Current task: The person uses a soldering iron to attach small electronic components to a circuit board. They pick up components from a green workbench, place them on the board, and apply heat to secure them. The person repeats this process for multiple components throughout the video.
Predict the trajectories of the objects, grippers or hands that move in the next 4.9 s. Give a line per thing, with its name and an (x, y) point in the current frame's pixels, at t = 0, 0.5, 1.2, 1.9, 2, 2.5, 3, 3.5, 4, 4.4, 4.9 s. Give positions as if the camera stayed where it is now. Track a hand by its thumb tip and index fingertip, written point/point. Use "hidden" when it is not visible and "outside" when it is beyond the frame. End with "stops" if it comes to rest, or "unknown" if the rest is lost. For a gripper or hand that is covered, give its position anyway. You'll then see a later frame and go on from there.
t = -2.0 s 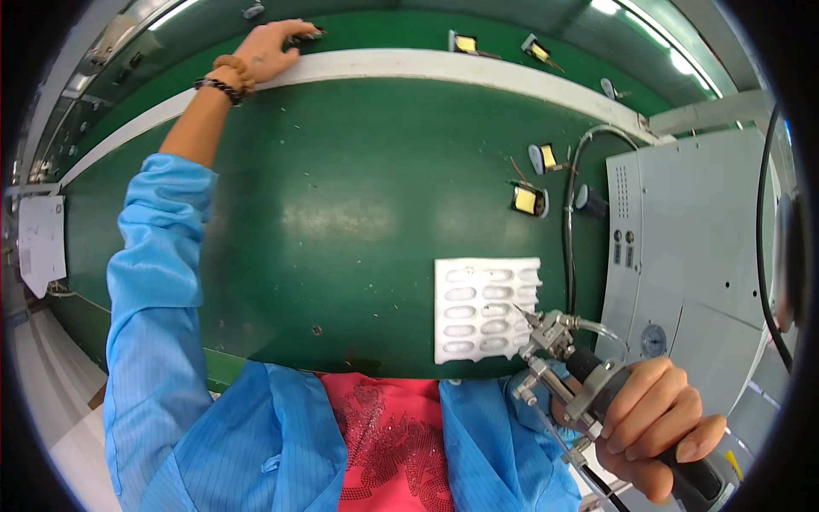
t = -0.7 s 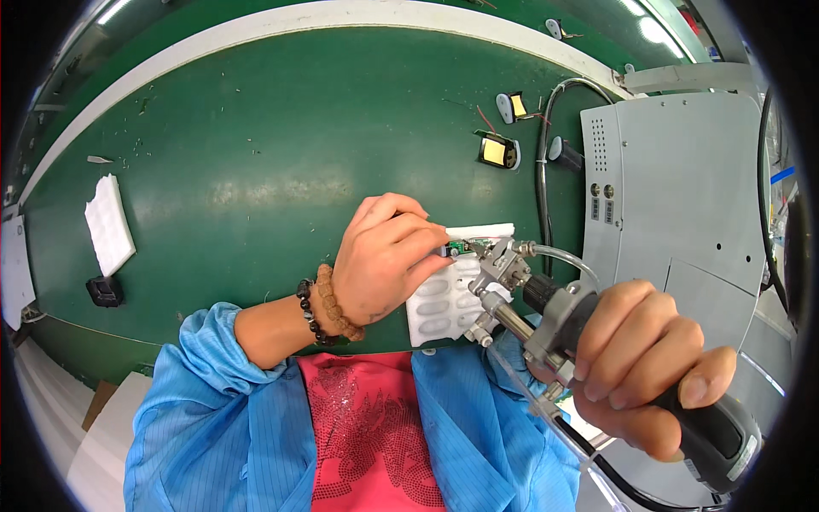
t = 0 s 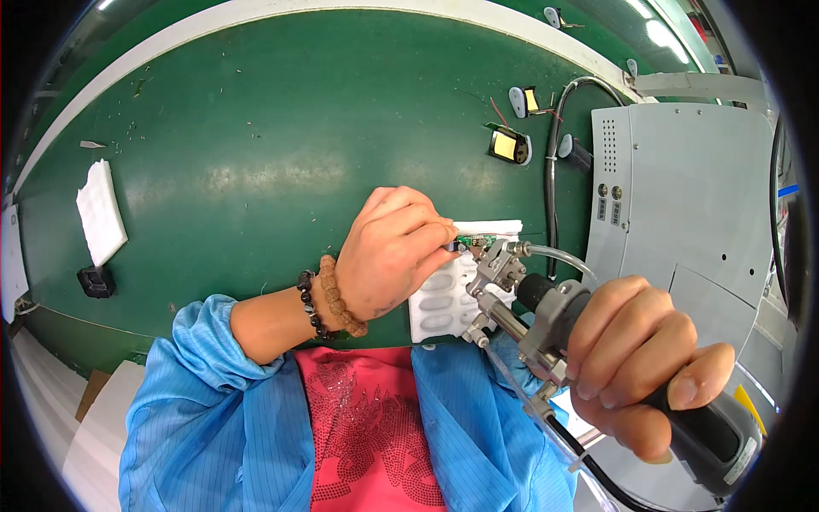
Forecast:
soldering iron with solder feeder: (569, 323) (563, 310) (620, 386) (614, 376) (619, 383) (608, 381) (579, 325) (565, 319) (616, 385) (612, 371) (608, 376)
small circuit board module: (466, 243) (461, 244) (462, 221) outside hidden hidden hidden hidden hidden hidden hidden
small circuit board module: outside outside outside outside outside (465, 237) (471, 243) (471, 241) (432, 83) hidden hidden
small circuit board module: outside outside outside outside outside outside outside outside outside outside (482, 242)
left hand: (445, 259)/(450, 237) (443, 259)/(450, 237) (441, 227)/(436, 191) outside outside (446, 255)/(463, 232) (447, 258)/(459, 232) (447, 257)/(459, 231) (405, 108)/(401, 72) outside (429, 236)/(444, 203)
right hand: (629, 476)/(682, 397) (637, 462)/(679, 383) (676, 502)/(702, 465) (661, 493)/(693, 443) (659, 497)/(690, 447) (647, 503)/(687, 448) (637, 465)/(685, 394) (633, 454)/(676, 373) (662, 494)/(691, 448) (654, 491)/(687, 434) (649, 499)/(686, 441)

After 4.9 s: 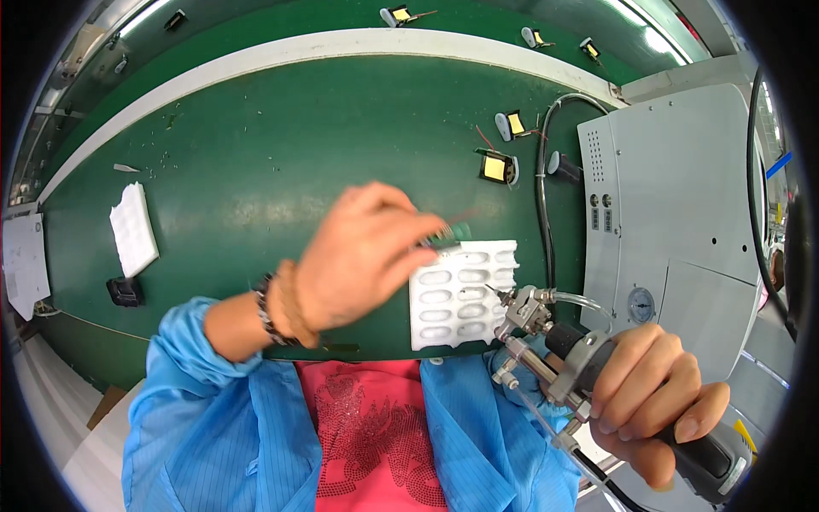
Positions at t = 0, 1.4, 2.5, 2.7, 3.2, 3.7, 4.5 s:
soldering iron with solder feeder: (586, 364) (433, 304) (404, 288) (450, 315) (553, 377) (544, 374) (505, 353)
small circuit board module: (444, 238) (370, 252) (372, 251) (377, 252) (353, 112) hidden hidden
small circuit board module: (397, 15) (397, 15) (397, 15) (397, 15) (397, 15) (284, 13) (416, 261)
left hand: (425, 251)/(436, 221) (403, 276)/(402, 251) (403, 278)/(403, 255) (402, 276)/(402, 253) (367, 140)/(358, 111) (286, 22)/(283, 7) (409, 281)/(411, 256)
right hand: (642, 495)/(680, 429) outside/(556, 398) (431, 479)/(508, 364) (531, 507)/(599, 395) outside/(675, 476) outside/(663, 467) outside/(627, 449)

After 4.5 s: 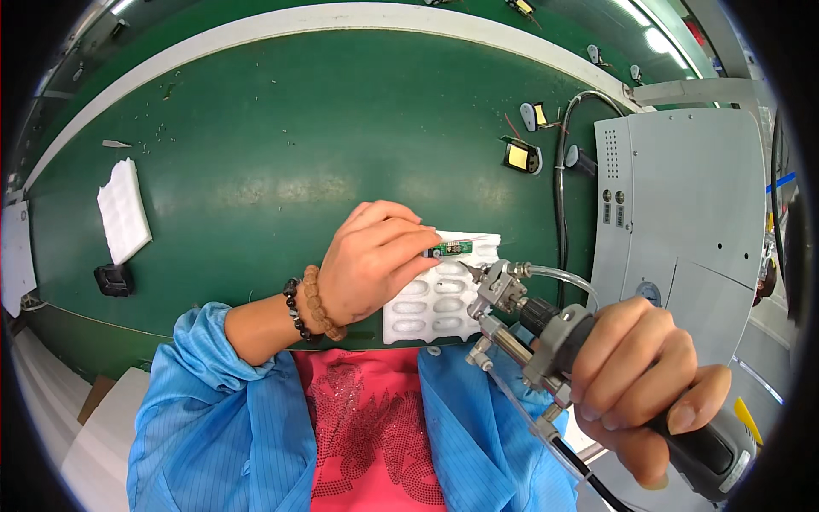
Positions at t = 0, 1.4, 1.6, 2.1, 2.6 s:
soldering iron with solder feeder: (566, 343) (608, 365) (602, 363) (602, 351) (561, 317)
small circuit board module: (450, 248) (359, 53) outside hidden hidden
small circuit board module: outside outside outside (456, 126) (451, 238)
left hand: (429, 267)/(434, 242) (345, 76)/(335, 56) outside (421, 132)/(434, 105) (427, 256)/(432, 230)
right hand: (625, 499)/(677, 420) (673, 486)/(705, 437) (659, 493)/(698, 431) (654, 479)/(691, 412) (633, 475)/(690, 388)

